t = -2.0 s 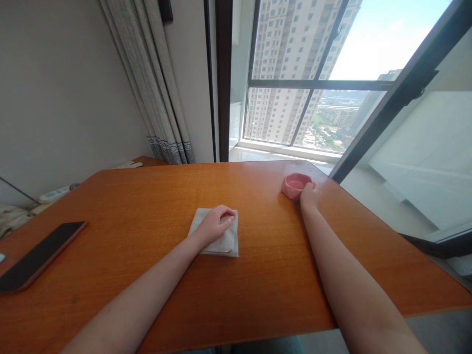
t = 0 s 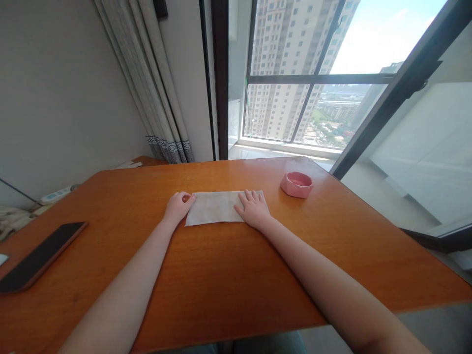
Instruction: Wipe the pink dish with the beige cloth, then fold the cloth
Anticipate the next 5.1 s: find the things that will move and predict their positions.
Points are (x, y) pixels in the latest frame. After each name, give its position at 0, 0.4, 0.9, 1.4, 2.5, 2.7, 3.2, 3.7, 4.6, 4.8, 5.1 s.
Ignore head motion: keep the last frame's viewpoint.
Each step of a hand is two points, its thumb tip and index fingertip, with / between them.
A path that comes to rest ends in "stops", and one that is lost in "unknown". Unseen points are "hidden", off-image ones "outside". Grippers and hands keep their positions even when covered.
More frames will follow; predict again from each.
beige cloth: (220, 207) (226, 203) (224, 204) (228, 205) (227, 203) (225, 201) (210, 202) (208, 204) (243, 218) (291, 221) (322, 221)
left hand: (196, 196)/(191, 199) (203, 201)/(198, 203) (194, 198)/(192, 203) (219, 210)/(223, 199) (205, 206)/(197, 188) (201, 203)/(188, 186) (197, 193)/(194, 186) (221, 213)/(226, 209) (208, 203)/(208, 194) (210, 205)/(212, 194) (213, 206)/(216, 195)

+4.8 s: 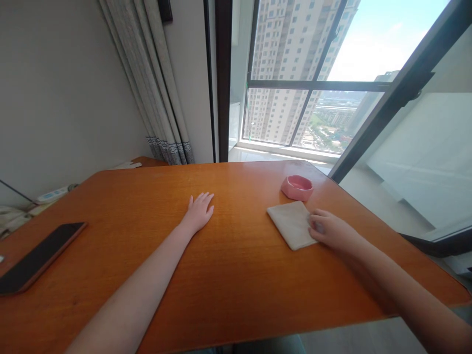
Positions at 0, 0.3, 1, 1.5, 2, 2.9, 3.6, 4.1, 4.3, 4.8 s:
pink dish: (297, 188) (297, 188) (297, 188) (297, 188) (297, 188) (297, 188) (295, 185) (233, 196) (228, 198) (144, 193)
beige cloth: (294, 224) (323, 225) (332, 226) stops
left hand: (213, 207)/(214, 196) (216, 208)/(218, 197) (222, 222)/(225, 226) (224, 222)/(225, 226) (225, 223)/(226, 227) (228, 220)/(225, 227) (229, 216)/(218, 224) (231, 219)/(233, 207) (229, 217)/(224, 212) (164, 198)/(153, 195)
right hand: (310, 230)/(314, 234) (337, 227)/(340, 231) (222, 222)/(212, 211) (223, 224)/(214, 214) (222, 224)/(214, 215) (228, 215)/(222, 206) (288, 190)/(296, 191) (229, 213)/(236, 210) (231, 212)/(233, 202) (285, 193)/(284, 188)

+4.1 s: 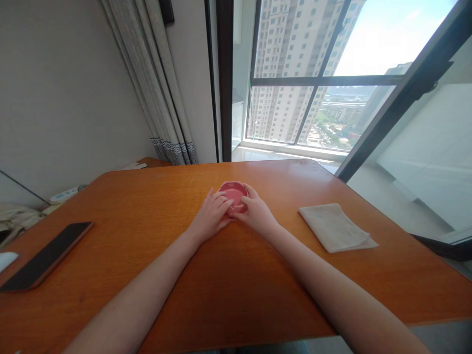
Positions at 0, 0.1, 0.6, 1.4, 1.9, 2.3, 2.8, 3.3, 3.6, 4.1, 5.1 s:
pink dish: (234, 196) (229, 198) (147, 193) stops
beige cloth: (336, 227) (336, 227) (336, 227) (262, 229) (196, 231) (129, 239) (127, 244) stops
left hand: (233, 220)/(234, 207) (230, 218)/(225, 212) (166, 198)/(156, 196) (206, 197)/(207, 190) (212, 241)/(212, 219) (147, 237)/(152, 224) (236, 205)/(234, 207) (238, 207)/(236, 211) (238, 207)/(237, 211) (238, 206)/(237, 211) (165, 198)/(154, 196)
right hand: (230, 214)/(237, 211) (232, 212)/(235, 202) (289, 193)/(287, 187) (254, 205)/(253, 204) (263, 197)/(258, 195) (256, 200)/(252, 198) (245, 202)/(242, 201) (239, 205)/(238, 208) stops

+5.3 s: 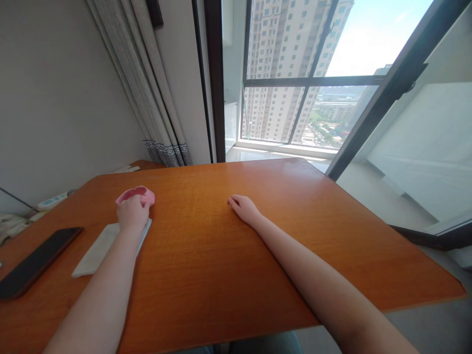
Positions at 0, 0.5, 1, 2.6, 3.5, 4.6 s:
pink dish: (136, 199) (216, 195) (220, 201) hidden (205, 194) (210, 195)
beige cloth: (108, 247) (108, 247) (108, 247) (227, 192) (221, 200) (224, 207)
left hand: (149, 200)/(145, 200) (220, 207)/(219, 205) (224, 215)/(223, 214) (204, 184)/(204, 186) (202, 198)/(194, 189) (206, 200)/(195, 188)
right hand: (231, 199)/(230, 205) (238, 189)/(235, 194) (239, 188)/(235, 194) (241, 179)/(236, 180) (214, 211)/(209, 206) (215, 212)/(217, 215)

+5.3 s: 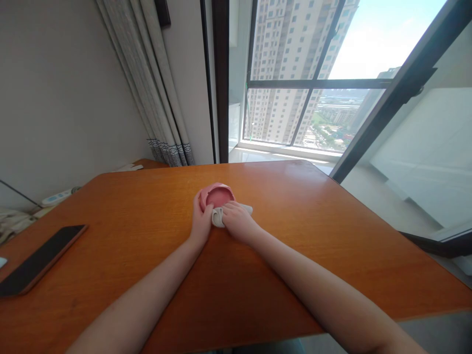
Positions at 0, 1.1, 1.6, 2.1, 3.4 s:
right hand: (220, 216)/(223, 219) (226, 209)/(224, 212) (225, 210)/(223, 213) (224, 210)/(223, 213) (221, 213)/(222, 214)

